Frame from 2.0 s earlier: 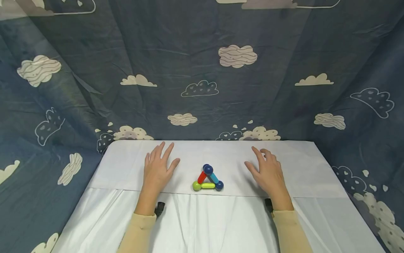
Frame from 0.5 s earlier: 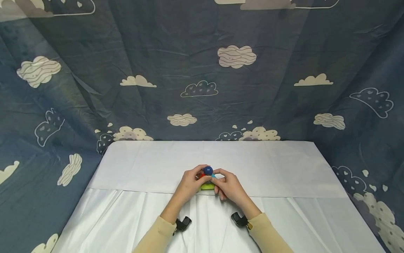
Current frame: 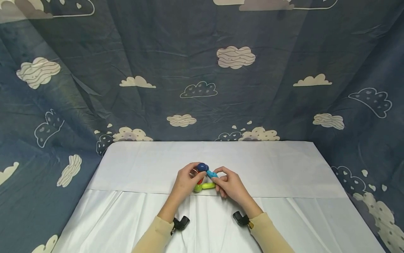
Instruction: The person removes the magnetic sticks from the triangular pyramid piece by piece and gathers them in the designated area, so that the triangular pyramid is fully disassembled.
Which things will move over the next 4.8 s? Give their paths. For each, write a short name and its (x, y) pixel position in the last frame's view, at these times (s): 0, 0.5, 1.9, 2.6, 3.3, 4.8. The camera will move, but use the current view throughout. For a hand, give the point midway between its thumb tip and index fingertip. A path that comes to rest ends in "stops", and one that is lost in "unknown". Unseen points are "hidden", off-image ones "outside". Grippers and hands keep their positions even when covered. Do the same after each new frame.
dark blue magnetic ball: (202, 167) (192, 164) (184, 170) (188, 172) (202, 180) (207, 187)
dark blue magnetic ball: (206, 167) (206, 167) (206, 167) (207, 169) (222, 176) (227, 182)
dark blue magnetic ball: (218, 185) (218, 185) (218, 185) (223, 184) (239, 193) hidden
lime green magnetic ball: (198, 188) (198, 188) (198, 188) (201, 188) (217, 197) (225, 204)
red magnetic stick: (200, 180) (194, 176) (190, 179) (194, 181) (210, 188) (216, 196)
red magnetic stick: hidden (199, 166) (194, 170) (198, 171) (212, 178) (218, 184)
red magnetic stick: hidden (201, 177) (201, 177) (205, 178) (220, 186) (226, 194)
light blue magnetic stick: (214, 175) (220, 175) (228, 186) (233, 187) hidden (263, 202)
lime green magnetic stick: (208, 186) (208, 186) (208, 186) (212, 186) (229, 195) (235, 202)
left hand: (210, 167) (201, 162) (191, 168) (194, 170) (209, 177) (219, 191)
right hand: (218, 176) (224, 175) (237, 188) (237, 183) (228, 172) (222, 183)

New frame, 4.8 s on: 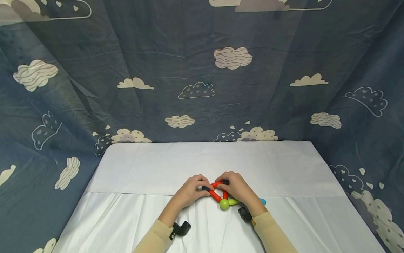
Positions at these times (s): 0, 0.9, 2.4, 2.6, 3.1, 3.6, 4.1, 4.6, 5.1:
left hand: (218, 191) (218, 191) (217, 189) (218, 189) (218, 190) (218, 189) (217, 187) (218, 188) (214, 183)
right hand: (221, 184) (223, 181) (220, 192) stops

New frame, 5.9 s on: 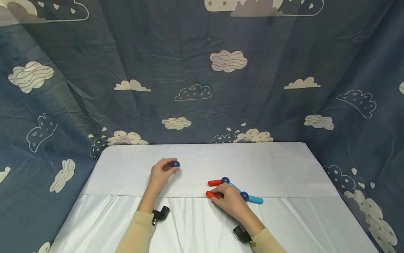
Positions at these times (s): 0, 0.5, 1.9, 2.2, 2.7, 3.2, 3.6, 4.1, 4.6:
dark blue magnetic ball: (175, 164) (159, 160) stops
dark blue magnetic ball: (225, 181) (225, 181) (225, 181) (225, 181) (222, 177) (216, 171) (215, 170) (220, 168) (221, 167)
dark blue magnetic ball: (244, 196) (244, 196) (244, 196) (244, 196) (243, 191) (235, 180) (234, 181) (238, 180) (238, 180)
lime green magnetic ball: hidden hidden hidden hidden (218, 200) (216, 192) (216, 191) (218, 187) (218, 187)
red magnetic stick: (212, 195) (211, 196) (211, 196) (211, 195) (209, 193) (206, 188) stops
red magnetic stick: (215, 183) (215, 183) (215, 183) (215, 183) (211, 179) (206, 175) (205, 174) (210, 170) (210, 170)
light blue magnetic stick: (256, 200) (256, 200) (256, 200) (256, 200) (251, 194) (246, 183) (245, 183) (248, 183) (249, 183)
light blue magnetic stick: (235, 188) (235, 188) (235, 188) (235, 188) (230, 182) (225, 177) (224, 176) (228, 174) (229, 174)
left hand: (184, 163) (167, 158) (195, 171) (216, 190) (214, 190) (211, 185) stops
right hand: (216, 194) (215, 195) (214, 195) (215, 193) (218, 189) (221, 187) (219, 189) (222, 186) (222, 185)

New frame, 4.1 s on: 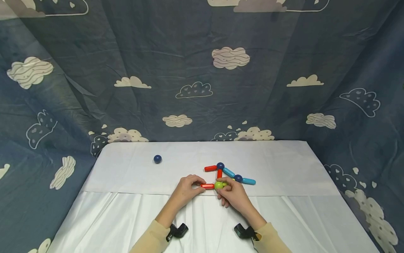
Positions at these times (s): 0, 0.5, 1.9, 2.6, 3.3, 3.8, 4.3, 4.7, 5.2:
dark blue magnetic ball: (220, 166) (221, 166) (224, 165) (224, 165) (217, 167) (212, 172) (216, 178) (217, 182) (219, 184)
lime green magnetic ball: (218, 186) (219, 185) (221, 184) (220, 184) (217, 187) (217, 193) (222, 201) (222, 206) (223, 208)
red magnetic stick: (208, 186) (208, 187) (187, 163) (190, 162) stops
red magnetic stick: (210, 169) (211, 168) (214, 167) (214, 167) (207, 170) (203, 175) (206, 179) (207, 182) (209, 184)
red magnetic stick: (220, 174) (220, 174) (222, 173) (222, 173) (217, 176) (214, 181) (219, 189) (220, 193) (221, 195)
light blue magnetic stick: (249, 181) (250, 181) (252, 182) (252, 182) (246, 180) (243, 179) (247, 184) (251, 188) (256, 192)
light blue magnetic stick: (229, 173) (229, 173) (232, 172) (232, 172) (226, 173) (222, 177) (223, 181) hidden hidden
lime green magnetic stick: (225, 184) (226, 184) (228, 183) (227, 183) (224, 184) (223, 188) (229, 195) (231, 199) (231, 201)
left hand: (212, 185) (212, 185) (190, 161) (193, 160) (206, 173) (206, 174) (209, 177) (211, 180) (211, 181)
right hand: (222, 184) (223, 183) (224, 182) (224, 183) (221, 186) (220, 193) (227, 180) (226, 178) (225, 182)

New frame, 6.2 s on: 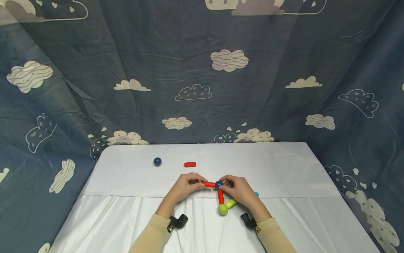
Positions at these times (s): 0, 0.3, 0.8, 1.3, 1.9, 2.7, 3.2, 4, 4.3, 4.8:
dark blue magnetic ball: (219, 185) (218, 185) (218, 185) (218, 185) (218, 185) (213, 189) (212, 190) (208, 186) (206, 183) (206, 182)
lime green magnetic ball: (223, 209) (223, 209) (223, 209) (223, 209) (223, 209) (220, 214) (219, 215) (223, 206) (222, 202) (223, 199)
red magnetic stick: (209, 185) (202, 175) (191, 169) stops
red magnetic stick: (221, 197) (221, 197) (221, 197) (221, 197) (221, 197) (216, 201) (216, 202) (215, 196) (214, 193) (214, 190)
light blue magnetic stick: hidden hidden hidden hidden hidden hidden (221, 192) (228, 184) (232, 182) (230, 180)
lime green magnetic stick: (231, 204) (231, 204) (231, 204) (231, 204) (231, 204) (227, 207) (227, 207) (231, 200) (232, 197) (231, 194)
left hand: (212, 182) (205, 174) (194, 168) (193, 168) (193, 168) (219, 188) (220, 189) (216, 184) (214, 182) (214, 181)
right hand: (225, 184) (225, 184) (225, 184) (225, 184) (225, 184) (221, 188) (224, 193) (231, 184) (235, 181) (233, 176)

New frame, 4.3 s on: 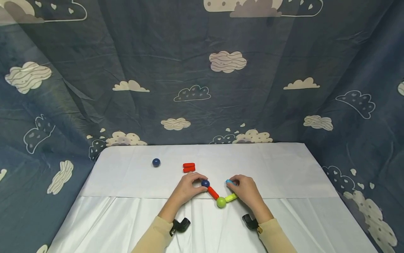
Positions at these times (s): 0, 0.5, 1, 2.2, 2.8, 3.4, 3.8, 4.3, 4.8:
dark blue magnetic ball: (205, 184) (204, 182) (204, 182) (204, 181) (185, 161) (146, 160) stops
left hand: (213, 183) (212, 181) (212, 181) (211, 179) (191, 160) (152, 159) (153, 160) (153, 160) (162, 155)
right hand: (234, 182) (231, 177) (219, 185) (220, 191) stops

